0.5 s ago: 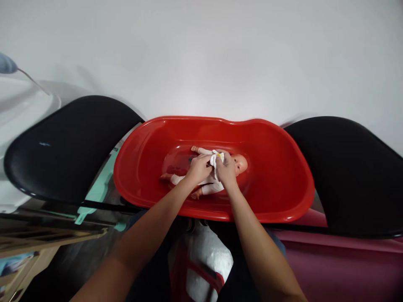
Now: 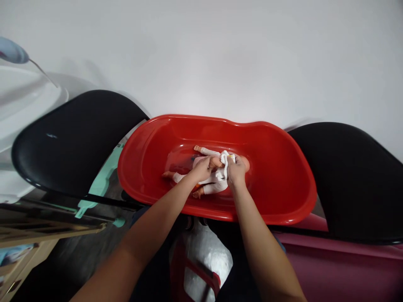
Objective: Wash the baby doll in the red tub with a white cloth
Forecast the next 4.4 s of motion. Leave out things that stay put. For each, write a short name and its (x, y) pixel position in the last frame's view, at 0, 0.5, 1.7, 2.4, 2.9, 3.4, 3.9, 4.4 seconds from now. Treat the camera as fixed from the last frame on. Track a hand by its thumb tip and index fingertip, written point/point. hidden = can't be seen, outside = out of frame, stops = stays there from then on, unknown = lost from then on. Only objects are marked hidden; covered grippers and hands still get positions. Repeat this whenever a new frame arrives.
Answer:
white cloth with yellow print: (225, 164) (217, 157) (216, 156) (220, 157) (220, 159) (216, 154) (216, 151) (227, 152)
right hand: (228, 156)/(228, 153) (211, 160)/(209, 155) (214, 160)/(211, 153) (222, 152)/(223, 151) (221, 153)/(221, 155) (218, 156)/(221, 147) (220, 157)/(219, 149) (230, 151)/(225, 154)

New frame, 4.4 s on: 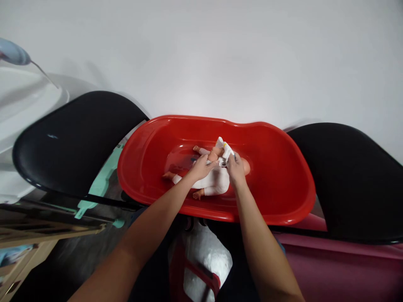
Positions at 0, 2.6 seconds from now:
white cloth with yellow print: (226, 152) (217, 162)
left hand: (217, 161)/(213, 159) (216, 173)/(220, 160)
right hand: (229, 151)/(225, 154) (220, 159)/(220, 157)

